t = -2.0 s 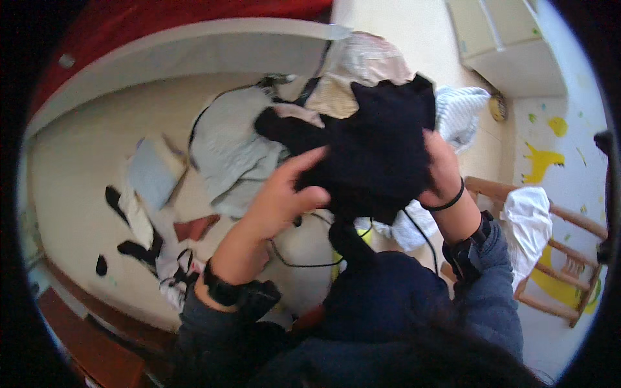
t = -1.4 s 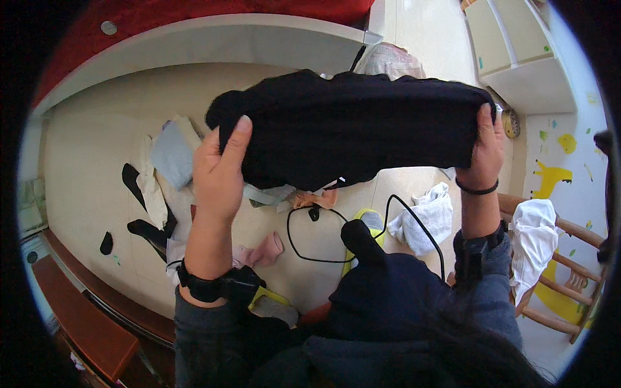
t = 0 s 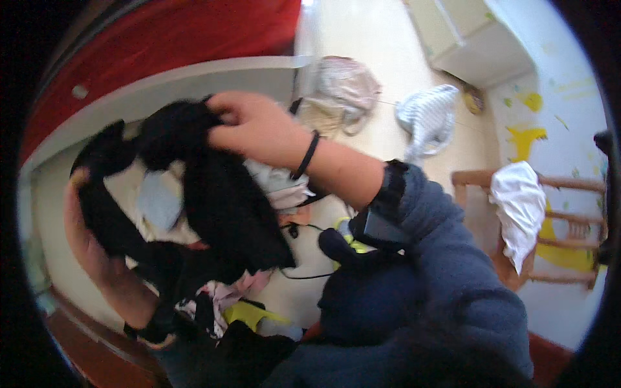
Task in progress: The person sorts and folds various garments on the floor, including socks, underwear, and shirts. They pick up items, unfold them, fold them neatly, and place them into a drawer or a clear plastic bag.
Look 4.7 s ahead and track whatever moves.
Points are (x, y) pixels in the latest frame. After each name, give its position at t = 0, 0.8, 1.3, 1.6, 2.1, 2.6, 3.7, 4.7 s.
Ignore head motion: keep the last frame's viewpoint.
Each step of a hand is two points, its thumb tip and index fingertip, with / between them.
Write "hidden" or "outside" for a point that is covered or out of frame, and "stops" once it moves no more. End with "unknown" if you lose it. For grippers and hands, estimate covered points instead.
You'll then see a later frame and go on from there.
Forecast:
long black sock: (109, 218) (231, 182) (227, 256) (263, 275) (265, 260) stops
long black sock: hidden hidden (196, 327) (205, 312) (183, 313) (228, 277) (228, 277) (218, 285)
white polka-dot sock: hidden hidden hidden (219, 327) (196, 321) (239, 300) stops
cream sock: (144, 235) (144, 235) (144, 235) (144, 235) (144, 235) (148, 225) (144, 305) (144, 305)
flat black sock: (130, 231) (130, 231) (130, 231) (130, 231) (130, 231) (133, 234) (138, 323) (138, 323)
left hand: (74, 186)/(86, 157) (228, 258)/(224, 241) (229, 305)/(234, 303) (210, 315)/(203, 310) (185, 318)/(185, 315) (160, 245)/(157, 246) (172, 334)/(166, 333) (196, 310)/(187, 301)
right hand: (216, 145)/(215, 125) (258, 77)/(229, 79) (213, 172)/(207, 152) (288, 267)/(275, 255) (283, 253)/(275, 245) (283, 251)/(276, 242) (277, 247)/(269, 240) (276, 247)/(268, 241)

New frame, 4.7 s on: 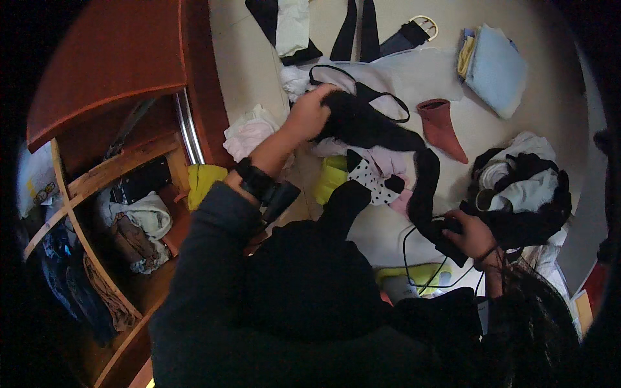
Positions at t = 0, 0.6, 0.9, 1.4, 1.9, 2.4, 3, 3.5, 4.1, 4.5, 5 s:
long black sock: (423, 209) (447, 232) (503, 280) hidden (560, 221) (588, 247) hidden hidden hidden hidden hidden
long black sock: (364, 126) (340, 105) (424, 69) (499, 161) (499, 179) (573, 136) hidden hidden hidden hidden hidden
left hand: (328, 106)/(339, 89) (322, 130)/(346, 114) (444, 39)/(473, 67) (595, 159)/(579, 193) (524, 257)/(539, 217) (605, 210)/(599, 204) unknown
right hand: (448, 234)/(450, 218) (469, 246)/(465, 226) (563, 285)/(564, 259) unknown

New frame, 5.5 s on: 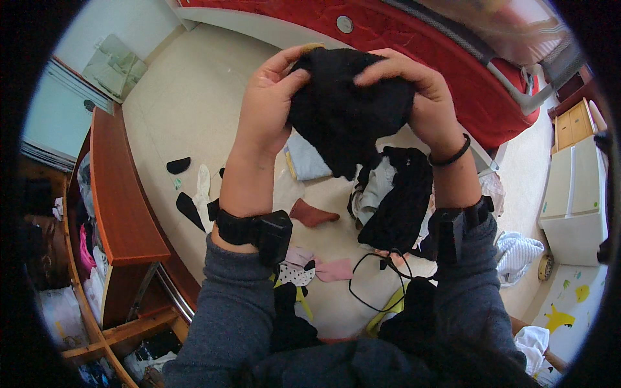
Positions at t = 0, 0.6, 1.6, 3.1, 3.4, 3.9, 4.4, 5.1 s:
long black sock: (354, 107) (350, 101) (352, 105) (343, 92) (338, 92) (333, 102) (330, 98) (361, 77)
long black sock: (340, 112) (340, 105) (339, 109) (334, 95) (331, 97) (324, 107) (322, 102) (361, 77)
left hand: (315, 69)/(318, 48) (325, 76)/(316, 53) (332, 85)/(312, 56) (347, 119)/(319, 62) (348, 114)/(310, 60) (320, 122)/(309, 79) (329, 111)/(319, 69) (358, 118)/(334, 57)
right hand: (372, 90)/(363, 76) (353, 120)/(339, 81) (344, 115)/(341, 86) (357, 110)/(373, 55) (360, 107)/(391, 69) (346, 127)/(387, 98) (336, 130)/(391, 94) (364, 104)/(386, 69)

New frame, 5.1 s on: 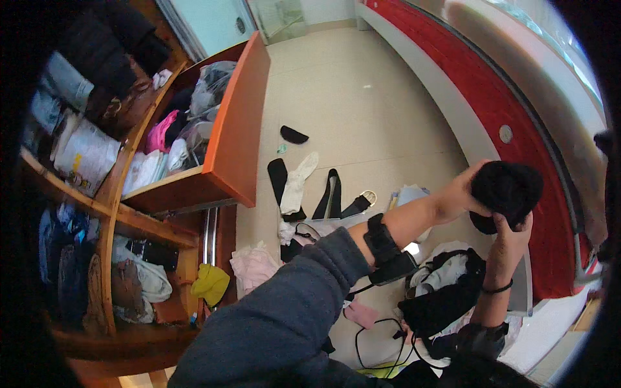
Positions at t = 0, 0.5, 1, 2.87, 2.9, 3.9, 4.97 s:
long black sock: (506, 192) (497, 208) (458, 181) (475, 182) (476, 182) (444, 282) (460, 274)
long black sock: (506, 192) (497, 208) (458, 181) (475, 182) (476, 182) (444, 282) (460, 274)
clear plastic bag with yellow zipper: (206, 112) (206, 112) (206, 112) (171, 52) (185, 40) (384, 265) (400, 272)
light grey rolled socks: hidden hidden hidden (127, 86) (133, 86) (380, 237) hidden
left hand: (490, 220)/(500, 165) (480, 179)/(497, 178) (459, 158)/(456, 154) (133, 100)/(120, 71) (137, 99)/(125, 65) (374, 239)/(376, 223) (416, 255)/(423, 246)
right hand: (497, 212)/(520, 195) (501, 222)/(498, 191) (460, 191)/(466, 170) (480, 160)/(462, 143) (481, 157)/(461, 141) (439, 279)/(432, 260) (446, 263)/(455, 249)

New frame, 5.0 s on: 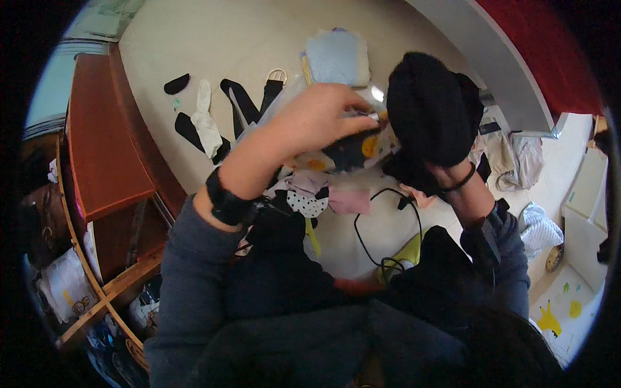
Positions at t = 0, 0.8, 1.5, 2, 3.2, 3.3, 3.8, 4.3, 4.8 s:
long black sock: (432, 109) (435, 102) (397, 141) (435, 146) (438, 126) (449, 125) (465, 115) (380, 130) (339, 144)
long black sock: (432, 109) (435, 102) (397, 141) (435, 146) (438, 126) (449, 125) (465, 115) (380, 130) (339, 144)
clear plastic bag with yellow zipper: (344, 145) (326, 131) (310, 143) (345, 143) (341, 163) (343, 161) (339, 152) (327, 159) (336, 139)
light grey rolled socks: hidden hidden hidden hidden (298, 137) (297, 135) (303, 133) (309, 130) hidden
left hand: (353, 110)/(358, 94) (271, 135)/(271, 124) (270, 154)/(271, 143) (305, 164)/(319, 147) (282, 170)/(302, 155) (281, 169)/(303, 152) (269, 155)/(291, 118) (304, 121)/(306, 113) (304, 106)/(307, 102)
right hand: (401, 101)/(401, 76) (403, 90)/(404, 67) (394, 150)/(386, 121) (406, 148)/(398, 115) (392, 144)/(396, 111) (400, 142)/(406, 109) (418, 120)/(417, 99) (376, 144)/(363, 99) (336, 120)/(334, 111)

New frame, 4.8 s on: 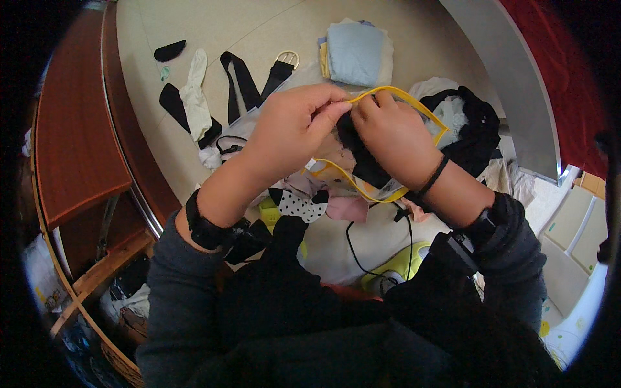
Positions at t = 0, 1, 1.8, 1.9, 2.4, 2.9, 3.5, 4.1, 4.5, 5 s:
long black sock: (364, 155) hidden hidden hidden hidden (417, 143) (386, 132) (395, 138) (396, 181) (400, 191)
long black sock: (364, 155) hidden hidden hidden hidden (417, 143) (386, 132) (395, 138) (396, 181) (400, 191)
clear plastic bag with yellow zipper: (364, 150) (355, 171) (389, 170) (386, 167) (382, 151) (384, 148) (381, 161) (384, 177) (387, 159) (398, 175)
light grey rolled socks: hidden hidden (354, 154) (354, 151) (404, 136) (441, 88) (412, 156) (368, 171) (376, 155) (386, 176)
left hand: (343, 107)/(344, 102) (339, 121)/(339, 92) (352, 189)/(356, 132) (350, 190)/(356, 135) (349, 179)/(350, 122) (352, 146)/(365, 113) (394, 100)/(383, 98) (395, 126)/(395, 119) (355, 178)/(361, 103) (362, 192)/(388, 155)
right hand: (365, 127)/(364, 117) (327, 153)/(314, 137) (369, 167)/(354, 139) (372, 161)/(358, 137) (407, 148)/(401, 112) (443, 114)/(448, 68) (429, 172)/(416, 126) (386, 188)/(389, 163) (443, 171)/(426, 135) (435, 167)/(434, 153)

